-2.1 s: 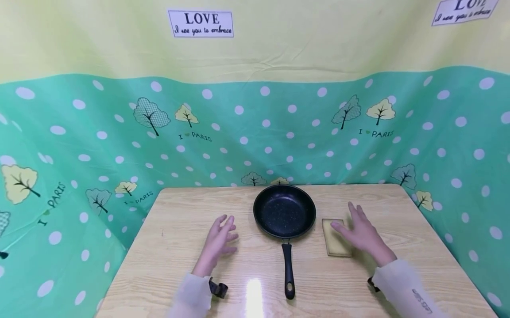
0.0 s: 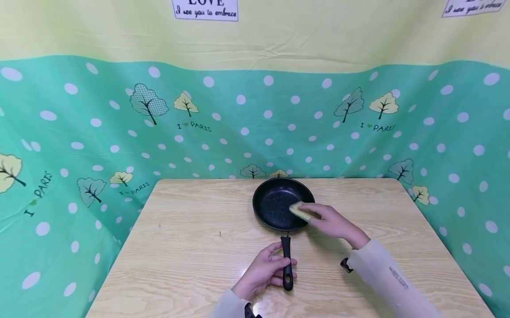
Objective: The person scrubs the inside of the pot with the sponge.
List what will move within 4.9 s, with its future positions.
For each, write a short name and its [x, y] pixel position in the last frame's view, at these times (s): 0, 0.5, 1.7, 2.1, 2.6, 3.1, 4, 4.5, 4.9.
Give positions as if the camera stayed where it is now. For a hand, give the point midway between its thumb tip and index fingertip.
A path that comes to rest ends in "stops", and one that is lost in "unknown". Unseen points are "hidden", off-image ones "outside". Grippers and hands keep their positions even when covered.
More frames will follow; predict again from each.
yellow and green sponge: [301, 212] [293, 224] [278, 221] [276, 219] [270, 216] [263, 209] [261, 200] [265, 196] [270, 189]
right hand: [302, 214] [292, 221] [275, 219] [266, 216] [260, 212] [254, 202] [255, 192] [259, 188] [263, 191]

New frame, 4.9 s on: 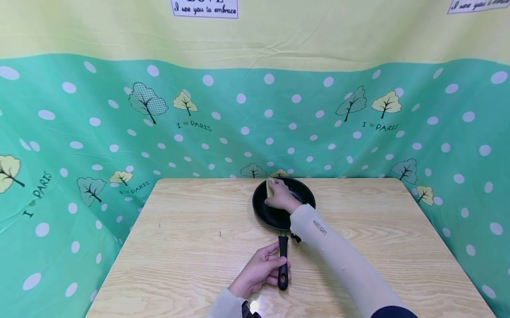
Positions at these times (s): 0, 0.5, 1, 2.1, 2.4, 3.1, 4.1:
yellow and green sponge: [271, 189] [281, 186] [298, 188] [302, 214] [297, 220] [290, 223] [267, 213]
right hand: [264, 191] [273, 199] [287, 204] [295, 221] [288, 223] [283, 224] [256, 209]

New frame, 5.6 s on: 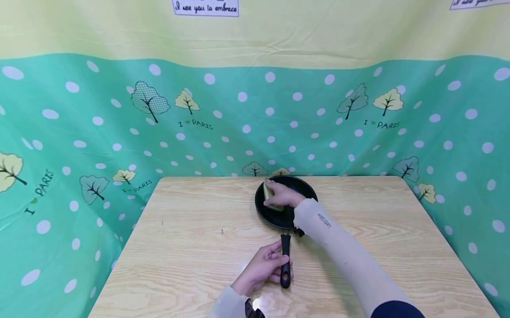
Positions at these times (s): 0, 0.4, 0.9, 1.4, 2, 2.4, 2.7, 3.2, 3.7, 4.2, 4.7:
yellow and green sponge: [269, 196] [278, 185] [297, 184] [312, 190] [321, 195] [319, 200] [305, 215] [296, 221] [278, 218] [265, 206] [267, 196]
right hand: [261, 192] [270, 195] [283, 197] [295, 203] [302, 211] [298, 214] [295, 222] [286, 222] [267, 216] [256, 202] [260, 191]

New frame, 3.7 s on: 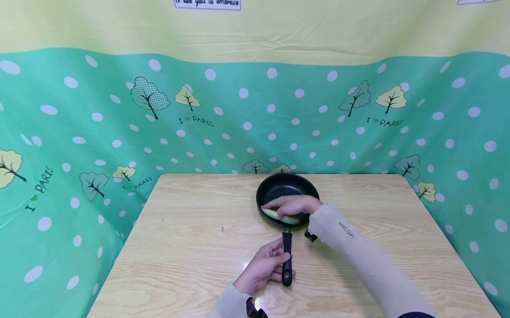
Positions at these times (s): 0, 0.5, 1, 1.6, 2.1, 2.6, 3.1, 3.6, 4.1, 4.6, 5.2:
yellow and green sponge: [279, 216] [266, 204] [268, 194] [281, 182] [296, 183] [303, 182] [313, 187] [319, 191] [323, 195] [310, 212] [303, 219]
right hand: [267, 214] [257, 200] [261, 189] [274, 191] [281, 192] [288, 192] [295, 196] [303, 207] [306, 214] [299, 218] [292, 223]

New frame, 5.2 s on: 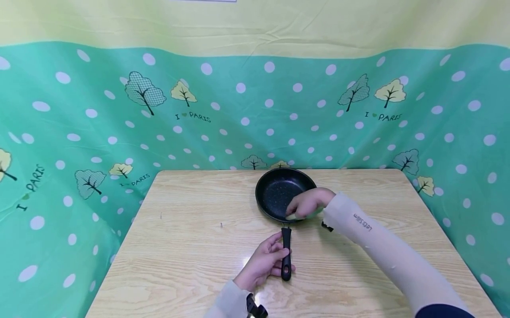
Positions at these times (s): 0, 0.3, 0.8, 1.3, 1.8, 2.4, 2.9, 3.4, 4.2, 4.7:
yellow and green sponge: [301, 215] [296, 216] [282, 214] [273, 207] [266, 200] [270, 185] [292, 175] [306, 177] [318, 188] [322, 191]
right hand: [290, 220] [285, 218] [270, 212] [261, 203] [257, 193] [263, 183] [280, 182] [291, 190] [300, 202] [305, 208]

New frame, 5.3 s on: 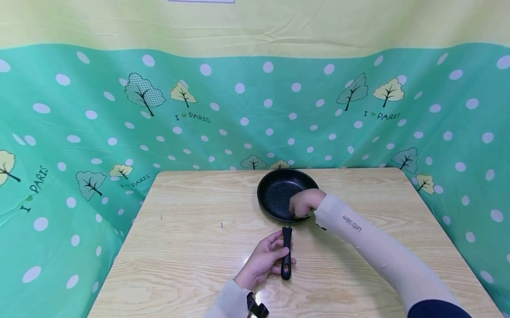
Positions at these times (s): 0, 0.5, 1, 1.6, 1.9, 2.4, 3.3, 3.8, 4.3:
yellow and green sponge: [303, 213] [298, 216] [286, 214] [269, 204] [267, 195] [279, 180] [314, 186] [321, 191] hidden
right hand: [297, 218] [288, 218] [272, 213] [258, 198] [259, 191] [273, 189] [294, 195] [300, 204] unknown

